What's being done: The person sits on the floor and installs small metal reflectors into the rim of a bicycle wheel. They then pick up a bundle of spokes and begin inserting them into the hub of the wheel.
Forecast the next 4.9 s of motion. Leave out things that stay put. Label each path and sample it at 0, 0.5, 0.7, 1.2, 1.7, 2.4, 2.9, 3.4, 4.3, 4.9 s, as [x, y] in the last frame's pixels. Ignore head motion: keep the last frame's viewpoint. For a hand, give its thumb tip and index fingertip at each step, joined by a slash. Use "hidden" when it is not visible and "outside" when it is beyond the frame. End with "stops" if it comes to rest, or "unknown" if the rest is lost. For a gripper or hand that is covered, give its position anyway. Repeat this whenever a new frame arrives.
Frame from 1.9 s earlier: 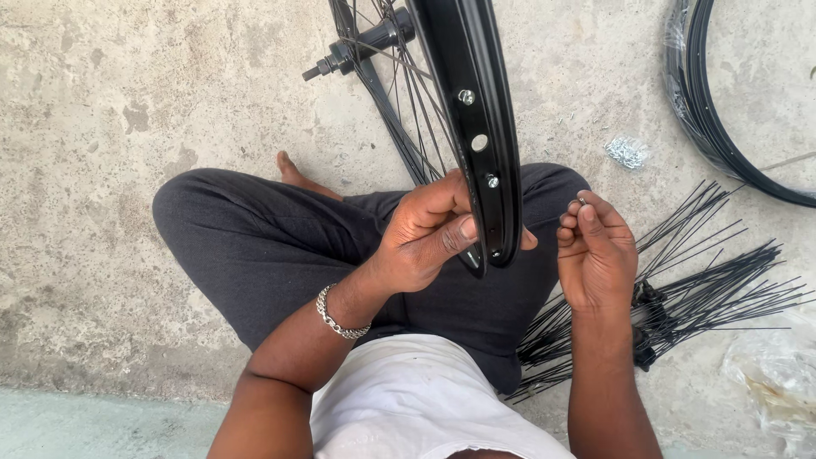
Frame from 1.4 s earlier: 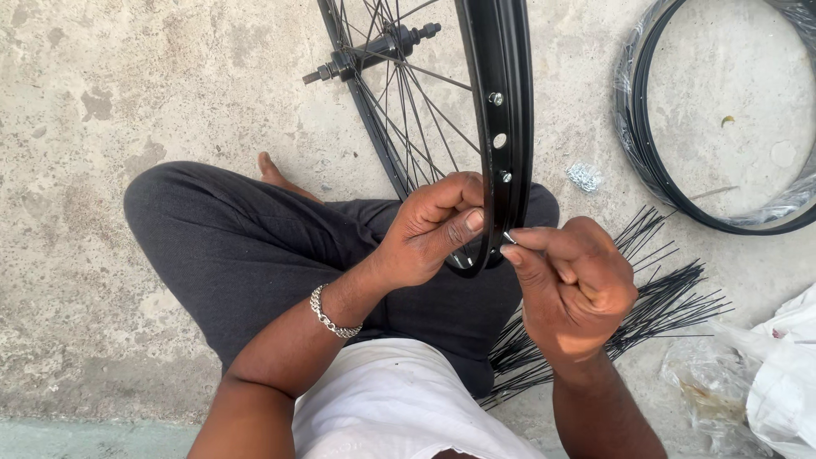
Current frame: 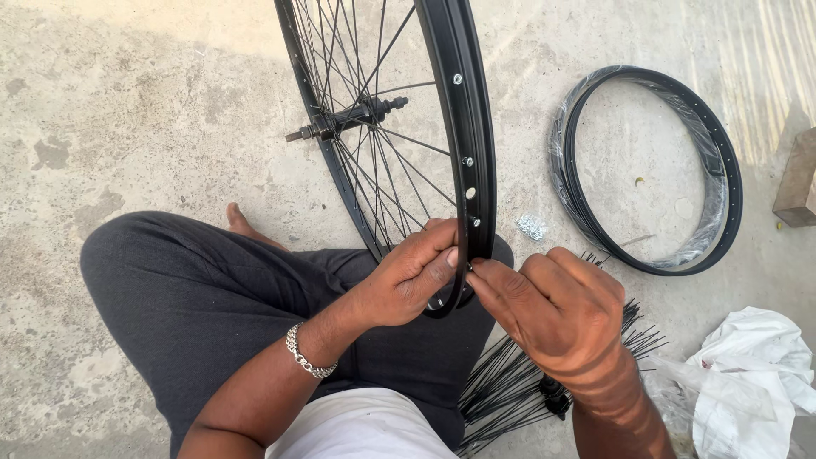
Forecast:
black spoked bicycle wheel: [389, 128] [386, 121] [387, 119] [399, 116] [402, 116] [405, 115] [406, 114] [393, 112] [390, 115] [406, 118]
small silver spoke nipple: [469, 265] [475, 262] [477, 260] [483, 257] [485, 258] hidden hidden hidden hidden [484, 238]
left hand: [456, 255]/[474, 259] [452, 256]/[477, 252] [463, 245]/[489, 239] [470, 239]/[487, 250] [465, 246]/[486, 248] [471, 250]/[479, 257] [472, 244]/[476, 261] [464, 248]/[480, 251] [460, 247]/[483, 248] [456, 250]/[474, 213]
right hand: [475, 277]/[490, 262] [473, 272]/[482, 259] [478, 271]/[488, 261] [491, 268]/[501, 259] [491, 268]/[505, 258] [498, 264]/[510, 258] [491, 268]/[515, 256] [493, 263]/[495, 262] [494, 257]/[486, 248] [448, 351]/[447, 345]

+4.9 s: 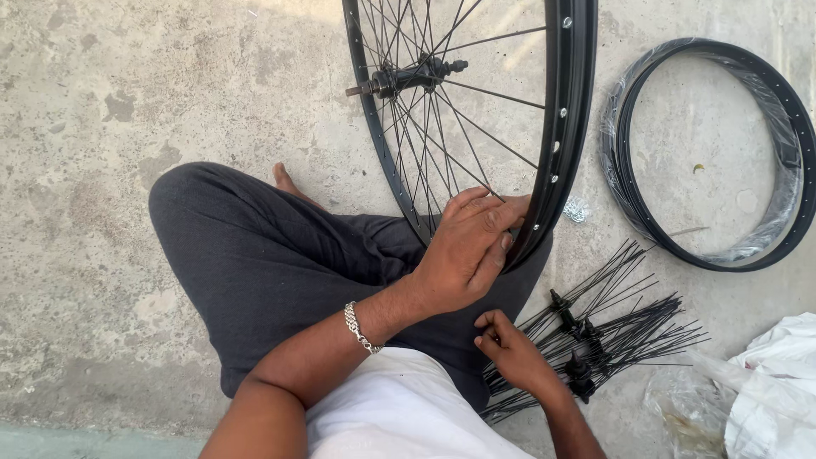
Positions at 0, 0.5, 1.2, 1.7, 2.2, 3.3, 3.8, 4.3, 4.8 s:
black spoked bicycle wheel: [465, 96] [463, 115] [473, 131] [477, 132] [483, 141] [485, 153] [470, 131] [454, 111] [494, 118]
small silver spoke nipple: [535, 226] [527, 224] [537, 227] [537, 224] hidden [541, 216] [506, 212] [483, 207] [526, 181]
left hand: [504, 236]/[528, 200] [497, 245]/[512, 194] [452, 218]/[455, 175] [464, 235]/[461, 223] [484, 225]/[476, 225] [488, 220]/[477, 219] [480, 221]/[469, 218] [500, 243]/[513, 236] [507, 203]/[524, 215]
right hand: [478, 337]/[476, 331] [565, 261]/[567, 239] [560, 212]/[555, 206] [563, 217]/[556, 208] [570, 215]/[570, 202] [564, 211]/[557, 205] [558, 250]/[551, 237] [504, 275]/[499, 257] [501, 313]/[486, 307]

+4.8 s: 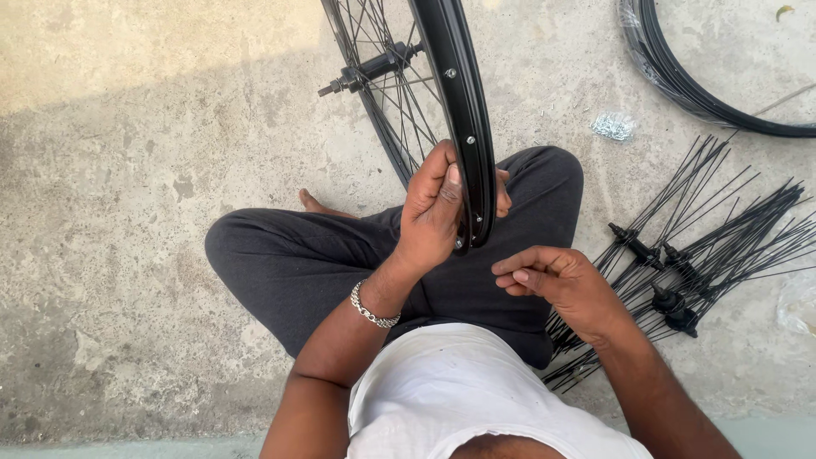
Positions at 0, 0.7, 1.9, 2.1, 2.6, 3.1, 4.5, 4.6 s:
black spoked bicycle wheel: [414, 89] [391, 111] [342, 133] [346, 131] [345, 127] [348, 116] [345, 86] [343, 87]
small silver spoke nipple: [471, 140] [431, 150] [407, 153] [414, 148] [417, 147] [424, 140] [447, 133] [446, 134]
small silver spoke nipple: hidden [521, 251] [428, 225] [434, 221] [428, 203] [432, 201] [421, 207] [423, 207]
left hand: [455, 169]/[483, 174] [402, 185]/[430, 197] [391, 195]/[420, 195] [392, 193]/[424, 193] [394, 192]/[426, 192] [407, 187]/[437, 182] [436, 175]/[477, 153] [434, 181]/[467, 164]
right hand: [517, 273]/[502, 269] [524, 255]/[523, 239] [433, 223]/[436, 220] [438, 216]/[441, 216] [435, 210]/[439, 209] [431, 207]/[440, 196] [429, 216]/[427, 206] [429, 214]/[429, 205]

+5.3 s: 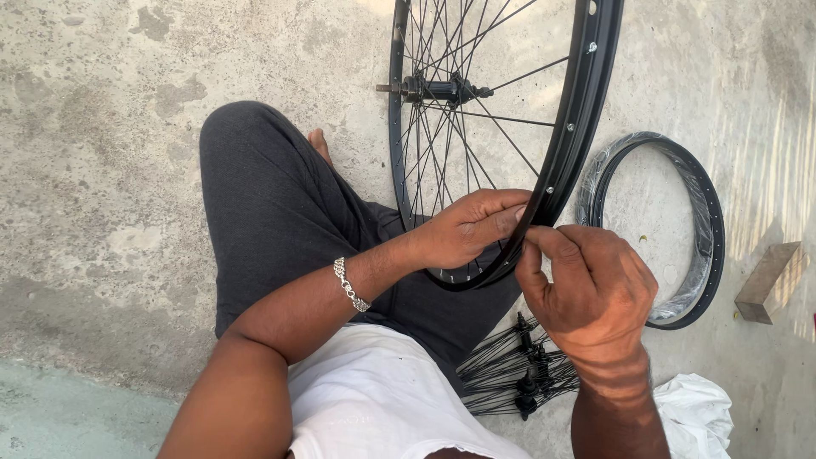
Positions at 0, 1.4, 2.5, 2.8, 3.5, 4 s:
black spoked bicycle wheel: [491, 108] [485, 111] [472, 119] [470, 120] [484, 86] [445, 77]
small silver spoke nipple: [549, 190] [543, 187] [517, 183] [503, 186] [467, 108] outside
small silver spoke nipple: hidden hidden [501, 228] [490, 230] [470, 176] [384, 86]
left hand: [522, 212]/[552, 212] [513, 213]/[535, 216] [500, 203]/[518, 222] [484, 208]/[508, 220] [471, 214]/[477, 226] [405, 196]/[415, 193]
right hand: [531, 239]/[540, 233] [520, 233]/[534, 229] [411, 316]/[433, 292] [406, 310]/[430, 291] [406, 309]/[424, 284] [406, 306]/[426, 284]

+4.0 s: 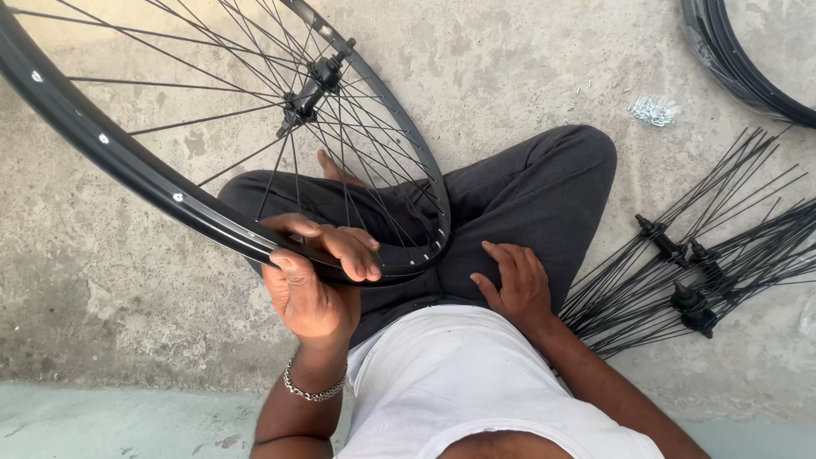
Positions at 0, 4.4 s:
black spoked bicycle wheel: [249, 121] [55, 241]
bare black wheel rim: [765, 51] outside
left hand: [274, 264]/[311, 236] [166, 274]/[157, 287]
right hand: [472, 277]/[487, 244] [789, 119]/[798, 142]

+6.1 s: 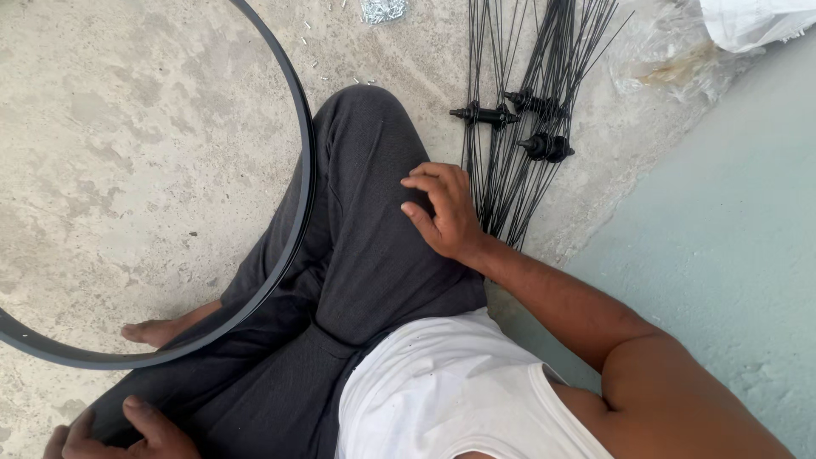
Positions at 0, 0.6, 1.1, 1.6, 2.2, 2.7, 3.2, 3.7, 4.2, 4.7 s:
black hub with loose spokes: [485, 116] [484, 123] [482, 117] [475, 80] outside [40, 77] outside outside outside outside
left hand: [139, 388]/[106, 410] [353, 379]/[306, 344] [352, 429]/[295, 383] [341, 452]/[273, 402] [414, 352]/[397, 315] [250, 173]/[117, 129] [10, 59]/outside outside [87, 167]/[147, 166] [106, 221]/[158, 211]
right hand: [406, 207]/[409, 183] [467, 168]/[488, 141] [472, 156]/[478, 162] [493, 120]/[482, 120] [472, 53]/[513, 71] [278, 151]/[306, 109] unknown

